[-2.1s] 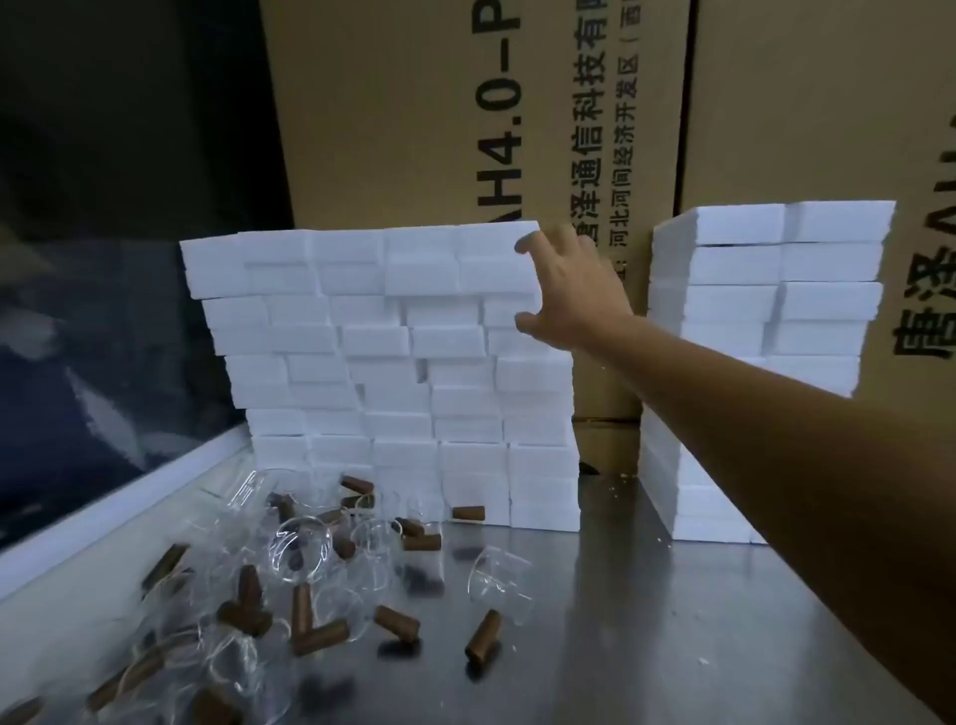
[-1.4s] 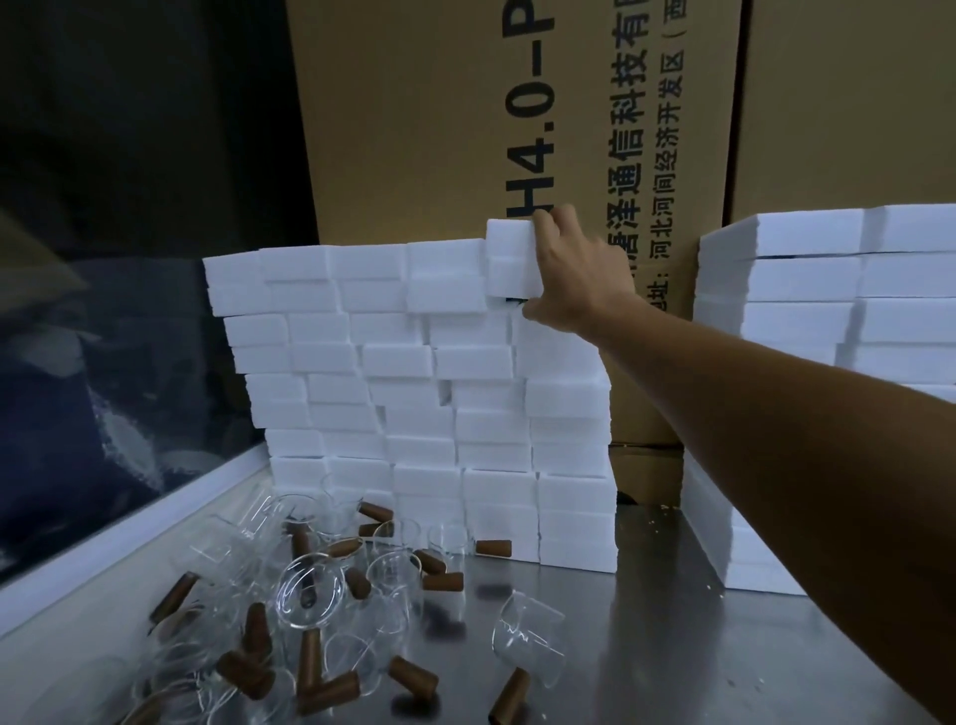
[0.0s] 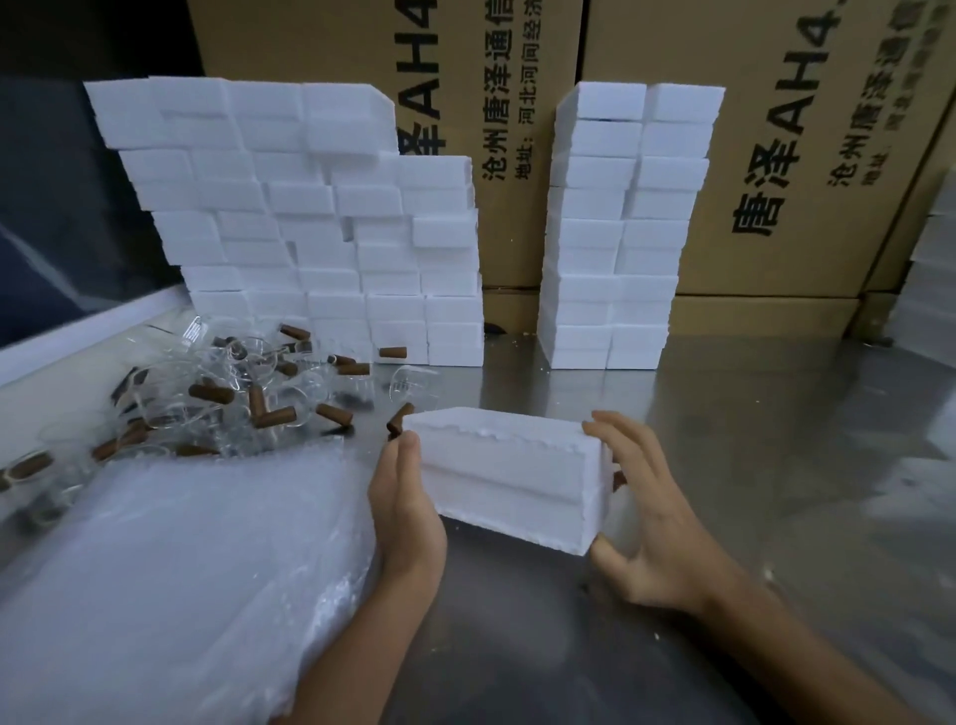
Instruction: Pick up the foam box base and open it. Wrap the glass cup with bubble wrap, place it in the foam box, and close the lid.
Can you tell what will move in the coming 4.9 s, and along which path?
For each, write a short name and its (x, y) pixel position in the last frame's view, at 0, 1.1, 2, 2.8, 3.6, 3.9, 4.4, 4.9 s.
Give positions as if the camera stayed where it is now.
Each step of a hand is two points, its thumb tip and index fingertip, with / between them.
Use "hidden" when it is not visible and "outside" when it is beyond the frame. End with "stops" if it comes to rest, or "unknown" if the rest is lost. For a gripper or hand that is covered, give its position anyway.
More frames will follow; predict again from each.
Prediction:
white foam box base: (500, 511) (556, 555) (511, 545) stops
white foam box lid: (505, 451) (538, 458) (492, 454) (485, 462) stops
glass cup with wooden handle: (412, 392) (412, 392) (412, 392) (407, 389) (527, 454) (536, 468) (533, 455) (530, 461)
bubble wrap pouch: (187, 576) (187, 576) (187, 576) (187, 576) (187, 576) (187, 576) (187, 576) (204, 611)
left hand: (406, 431)/(422, 417) (470, 458)/(478, 483) (418, 463)/(432, 438) (422, 452)/(423, 436) (505, 478)/(479, 377) (532, 493)/(519, 413) (470, 454)/(443, 400) (274, 491)/(253, 520)
right hand: (579, 534)/(581, 427) (586, 521)/(571, 492) (549, 462)/(579, 476) (388, 385)/(406, 395) (513, 503)/(502, 403) (537, 513)/(527, 419) (550, 503)/(558, 421) (549, 509)/(559, 429)

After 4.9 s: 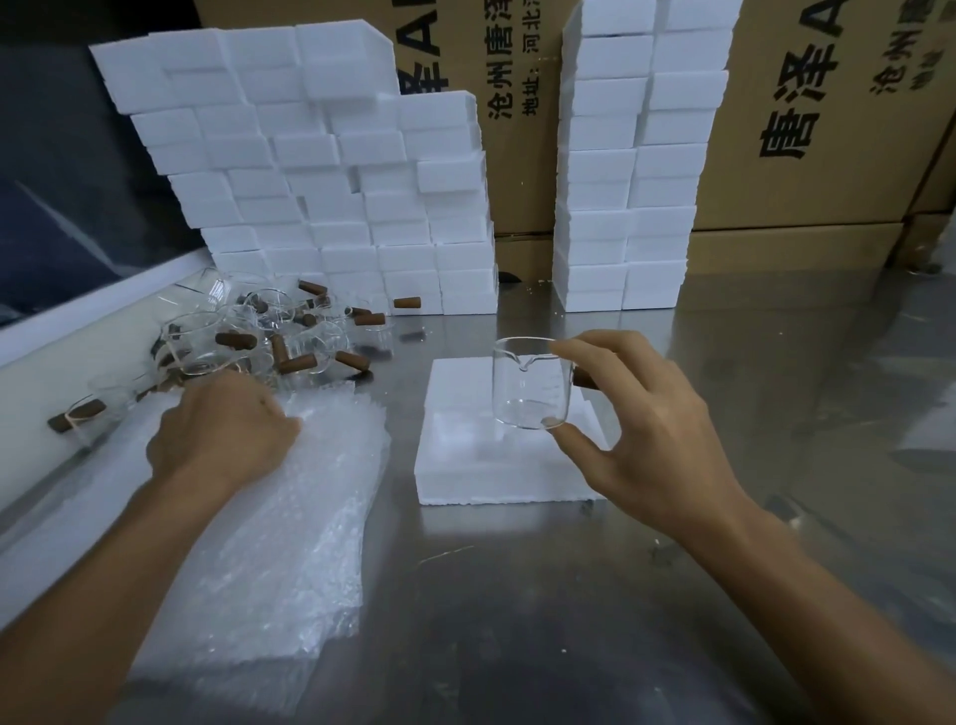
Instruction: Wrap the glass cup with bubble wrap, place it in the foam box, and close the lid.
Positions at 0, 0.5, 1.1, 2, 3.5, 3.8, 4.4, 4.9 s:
glass cup with wooden handle: (532, 383) (562, 363) (577, 368) (583, 326) hidden (544, 375) (525, 391) (506, 400)
bubble wrap pouch: (239, 516) (346, 425) (369, 489) (470, 405) (502, 334) (521, 396) (560, 434) (571, 453)
left hand: (295, 419)/(278, 444) (359, 286)/(381, 255) (435, 429)/(427, 404) (431, 351)/(466, 304) (627, 436)/(649, 416) (451, 302)/(421, 286) (531, 396)/(535, 367) (574, 396)/(519, 346)
right hand: (549, 423)/(555, 346) (560, 411)/(599, 360) (563, 415)/(598, 399) (612, 325)/(579, 342) (542, 420)/(544, 375) (556, 401)/(533, 373) unknown

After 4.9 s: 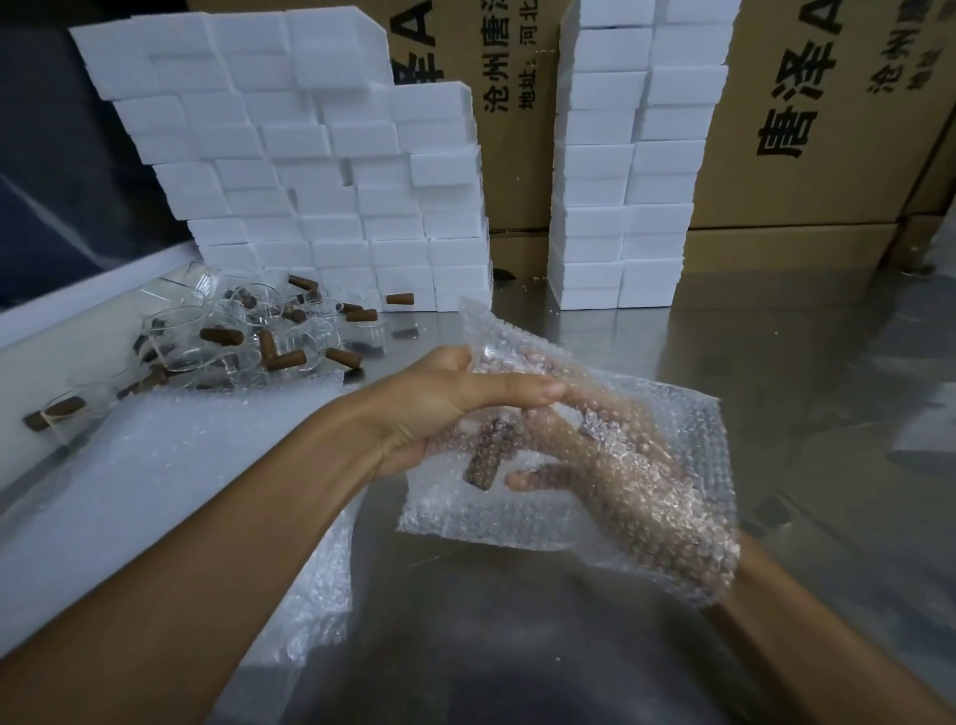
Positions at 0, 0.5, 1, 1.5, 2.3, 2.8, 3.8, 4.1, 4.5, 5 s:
glass cup with wooden handle: (500, 401) (464, 376) (450, 346) (526, 394) (519, 414) (497, 430) (491, 446) (521, 442) (546, 452) (541, 401)
bubble wrap pouch: (568, 456) (532, 410) (510, 307) (602, 321) (549, 347) (514, 373) (481, 417) (509, 428) (556, 445) (553, 393)
left hand: (572, 397)/(514, 344) (516, 341)/(508, 344) (473, 292)/(475, 286) (564, 367)/(520, 334) (455, 316)/(484, 325) (436, 330)/(470, 334) (427, 336)/(451, 324) (441, 368)/(427, 343) (605, 461)/(553, 465) (585, 420)/(504, 348)

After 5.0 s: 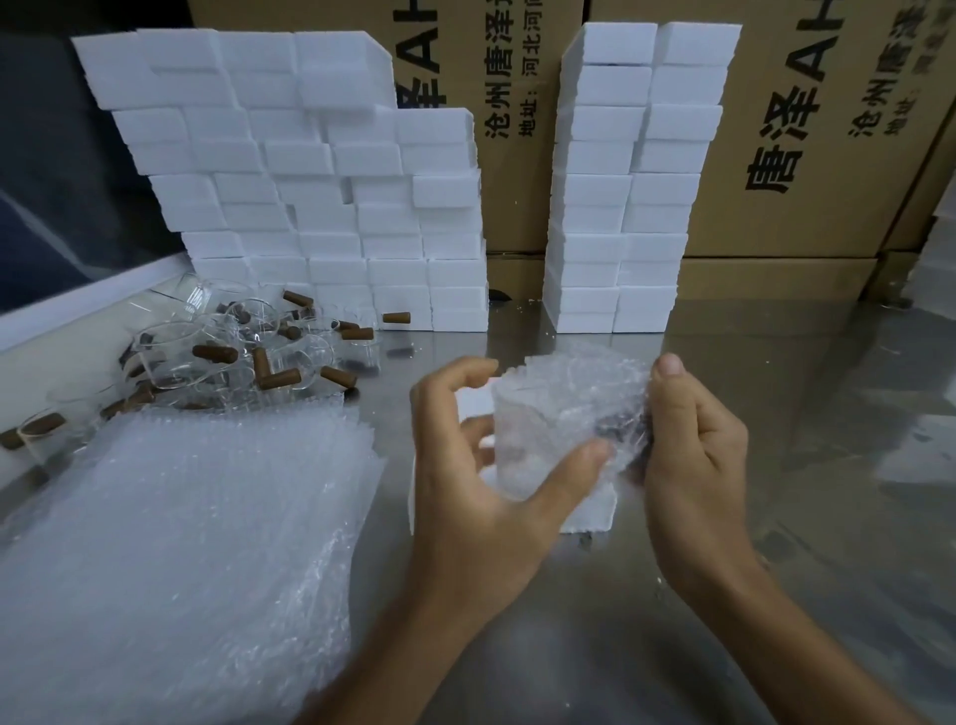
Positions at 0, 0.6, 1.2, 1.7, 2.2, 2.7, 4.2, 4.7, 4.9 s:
glass cup with wooden handle: (556, 433) (518, 486) (522, 502) (521, 502) (514, 503) (487, 465) (526, 441) (521, 445) (528, 449)
bubble wrap pouch: (568, 426) (525, 485) (530, 507) (525, 507) (522, 511) (495, 465) (541, 441) (534, 446) (540, 450)
left hand: (604, 456)/(520, 379) (570, 481)/(567, 444) (601, 495)/(532, 428) (601, 502)/(542, 438) (595, 479)/(548, 462) (475, 383)/(493, 413) (533, 499)/(498, 393) (510, 489)/(482, 384) (519, 486)/(487, 383)
right hand: (672, 360)/(632, 436) (542, 446)/(532, 442) (507, 533)/(501, 542) (513, 546)/(517, 557) (502, 528)/(482, 516) (484, 517)/(496, 413) (532, 505)/(547, 391) (525, 504)/(541, 391) (526, 497)/(546, 406)

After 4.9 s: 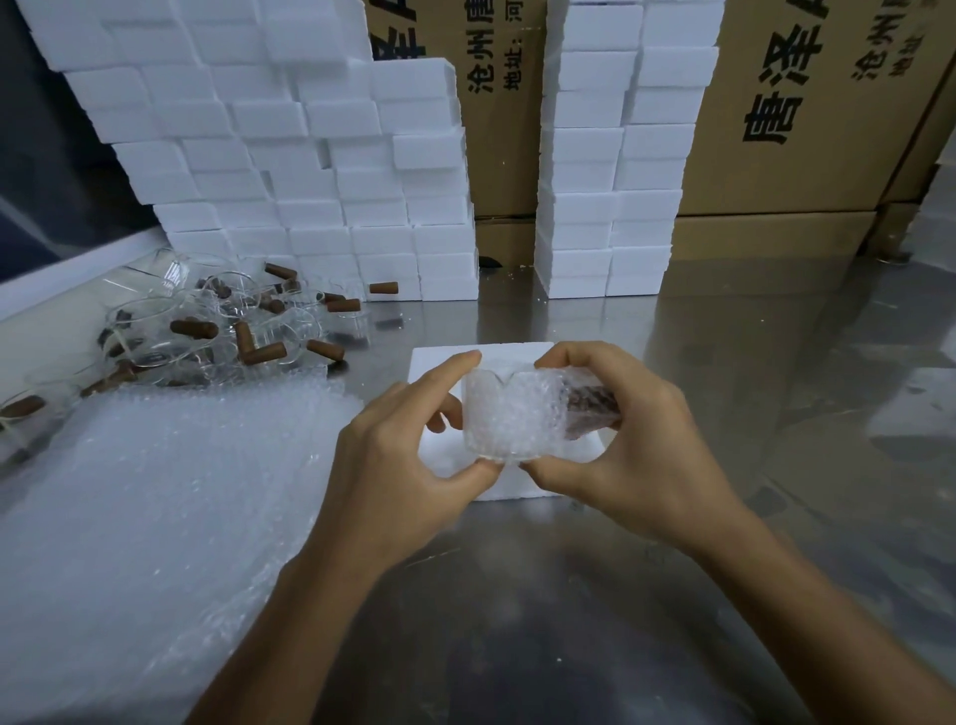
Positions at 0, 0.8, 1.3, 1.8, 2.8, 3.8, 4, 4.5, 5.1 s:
white foam box lid: (490, 357) (490, 357) (490, 357) (490, 357) (490, 357) (490, 354) (494, 386) (505, 402) (498, 406)
glass cup with wooden handle: (515, 414) (457, 410) (459, 408) (456, 426) (460, 425) (457, 441) (457, 441) hidden hidden
bubble wrap pouch: (527, 414) (465, 409) (474, 408) (471, 424) (472, 425) (469, 440) (469, 440) hidden hidden
left hand: (507, 452)/(471, 348) (481, 429)/(436, 357) (492, 437)/(438, 365) (480, 439)/(437, 385) (474, 426)/(441, 380) (398, 370)/(404, 359) (404, 373)/(399, 394) (429, 399)/(424, 385) (411, 395)/(410, 373)
right hand: (514, 463)/(533, 369) (485, 442)/(457, 369) (551, 404)/(546, 387) (541, 425)/(540, 417) (554, 423)/(543, 415) (599, 362)/(609, 324) (598, 373)/(599, 339) (605, 393)/(595, 361) (574, 396)/(575, 378)

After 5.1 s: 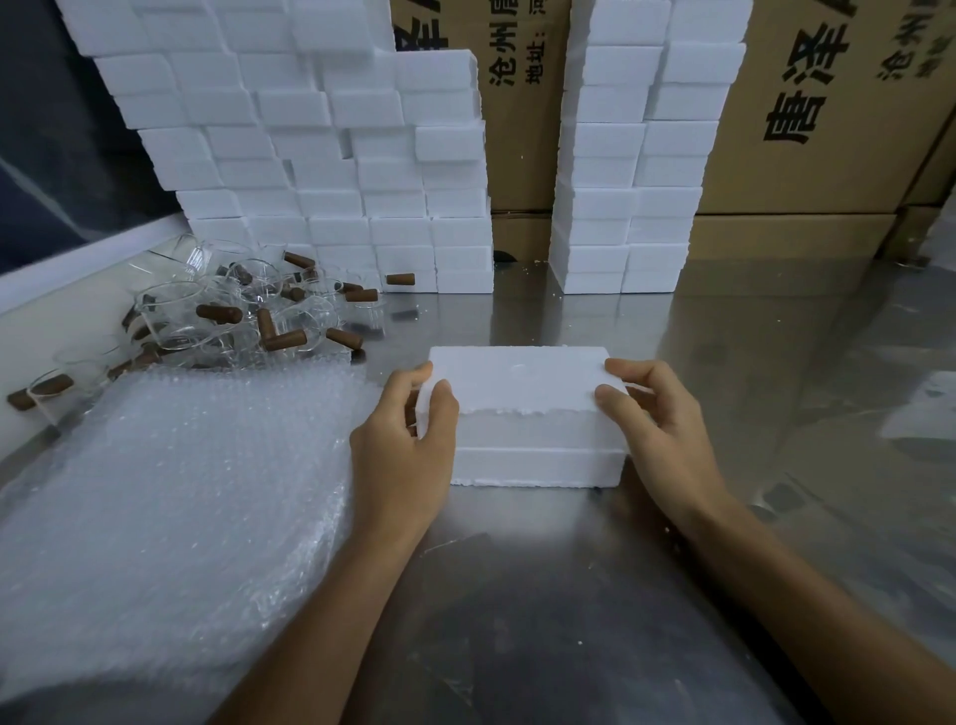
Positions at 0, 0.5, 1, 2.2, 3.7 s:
white foam box base: (535, 465) (534, 472) (532, 467) (583, 431) (524, 292)
white foam box lid: (526, 393) (524, 397) (523, 396) (537, 360) (528, 250)
left hand: (435, 382)/(434, 361) (418, 386)/(424, 360) (440, 385)/(424, 358) (564, 369)/(497, 360) (525, 388)/(529, 401)
right hand: (597, 387)/(597, 370) (588, 408)/(598, 384) (590, 406)/(591, 347) (547, 457)/(596, 361) (535, 293)/(540, 254)

